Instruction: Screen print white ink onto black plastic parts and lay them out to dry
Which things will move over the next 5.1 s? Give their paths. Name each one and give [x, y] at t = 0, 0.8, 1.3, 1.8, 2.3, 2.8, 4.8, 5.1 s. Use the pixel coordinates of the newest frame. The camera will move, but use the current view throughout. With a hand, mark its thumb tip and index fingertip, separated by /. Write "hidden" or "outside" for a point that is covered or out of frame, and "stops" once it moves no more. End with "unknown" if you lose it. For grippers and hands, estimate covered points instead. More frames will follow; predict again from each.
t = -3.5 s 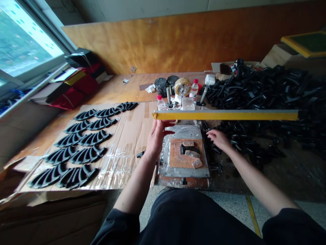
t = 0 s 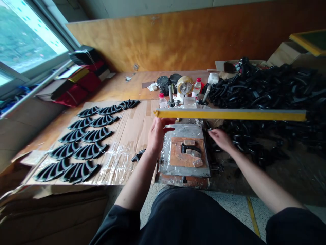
screen printing frame with yellow edge: [211, 114] [210, 117] [210, 117] [197, 150] [193, 149] [194, 149] [187, 111] [187, 111]
ink-covered squeegee: [190, 103] [190, 103] [190, 103] [190, 103] [188, 148] [191, 152] [188, 104] [188, 104]
curved black plastic part: [191, 148] hidden hidden [132, 163] [132, 163] [132, 163] hidden hidden
curved black plastic part: hidden [218, 137] [187, 147] hidden hidden hidden hidden hidden
bunch of curved black plastic parts: [139, 155] [139, 155] [139, 155] [139, 155] [139, 155] [139, 155] [128, 158] [127, 159]
right hand: [204, 138]/[206, 139] [217, 135]/[219, 136] [191, 150]/[185, 149] [216, 131]/[214, 128] [192, 148]/[189, 150] [190, 153]/[188, 152] [144, 156]/[146, 155] [146, 156]/[146, 154]

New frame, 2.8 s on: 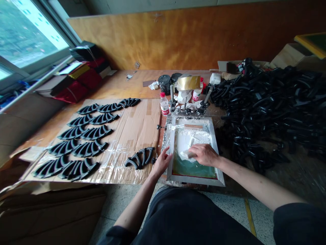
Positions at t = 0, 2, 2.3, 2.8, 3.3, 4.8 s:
screen printing frame with yellow edge: [194, 150] [185, 113] stops
ink-covered squeegee: [191, 154] [190, 105] stops
bunch of curved black plastic parts: [142, 158] [129, 157] [129, 158] [130, 159] [130, 158] [124, 110]
left hand: [172, 154]/[170, 148] [129, 161]/[129, 169] [125, 165]/[126, 173] [128, 163]/[125, 173] [131, 163]/[126, 171] [131, 117]/[129, 114]
right hand: [190, 155]/[187, 153] [143, 155]/[145, 154] [145, 156]/[145, 154] [145, 157]/[145, 154] [143, 158]/[144, 155] [147, 170]/[143, 159]

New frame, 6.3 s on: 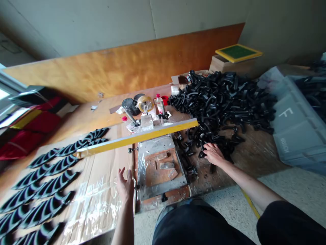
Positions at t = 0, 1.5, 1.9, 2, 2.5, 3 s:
screen printing frame with yellow edge: [145, 135] [165, 163] [167, 161] [167, 161] [165, 162] [159, 127]
ink-covered squeegee: [147, 122] [147, 122] [155, 157] [157, 166] [156, 167] [142, 122]
curved black plastic part: [204, 152] hidden hidden hidden hidden [149, 165]
left hand: [129, 171]/[124, 168] [137, 169]/[139, 163] [144, 170]/[142, 165] [144, 170]/[142, 165] [143, 170]/[142, 164] [108, 145]/[122, 142]
right hand: [205, 157]/[204, 155] [178, 139]/[177, 134] [159, 160]/[157, 161] [161, 163]/[159, 167] [157, 165]/[152, 164] [174, 137]/[177, 139]

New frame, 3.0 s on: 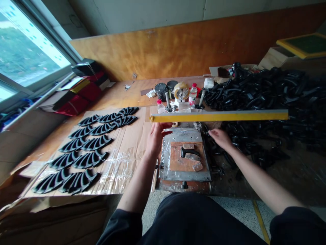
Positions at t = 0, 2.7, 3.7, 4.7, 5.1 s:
curved black plastic part: [190, 151] [177, 157] [171, 170] [173, 167] [172, 159]
white wiping cloth: hidden [218, 140] [175, 163] [180, 157] [184, 153]
left hand: [157, 121]/[165, 122] [179, 163]/[175, 166] [175, 174]/[171, 175] [175, 174]/[170, 173] [175, 166]/[171, 166]
right hand: [209, 131]/[210, 134] [221, 136]/[219, 135] [181, 167]/[172, 165] [181, 158]/[181, 158] [184, 152]/[184, 151]

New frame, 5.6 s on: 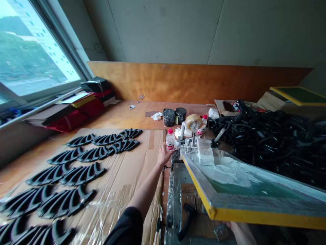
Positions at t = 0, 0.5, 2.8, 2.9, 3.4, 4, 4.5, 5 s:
curved black plastic part: [187, 219] [187, 219] [187, 219] [187, 219] [187, 224] [188, 222] [190, 219] [200, 225]
white wiping cloth: hidden hidden [200, 205] [198, 205] [193, 211] [188, 206] [203, 214] [215, 215]
right hand: [222, 207]/[220, 203] [219, 199]/[218, 196] [204, 216]/[198, 207] [201, 214]/[193, 204] [202, 222]/[188, 214] [198, 214]/[186, 207] [213, 221]/[200, 217] [222, 215]/[213, 206]

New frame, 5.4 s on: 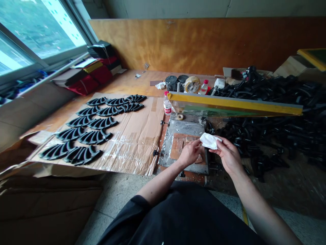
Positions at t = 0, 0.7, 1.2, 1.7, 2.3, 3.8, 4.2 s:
white wiping cloth: [210, 141] [190, 132] [191, 125] [193, 122] [193, 122] [190, 121] [187, 127]
left hand: [202, 147]/[203, 142] [189, 128]/[188, 127] [191, 118]/[192, 120] [190, 114]/[192, 116] [190, 113]/[192, 115] [189, 113]/[190, 115] [185, 121]/[185, 122]
right hand: [216, 141]/[213, 137] [193, 126]/[193, 126] [193, 118]/[193, 118] [192, 113]/[192, 114] [192, 112]/[192, 113] [190, 115]/[191, 114] [186, 124]/[187, 122]

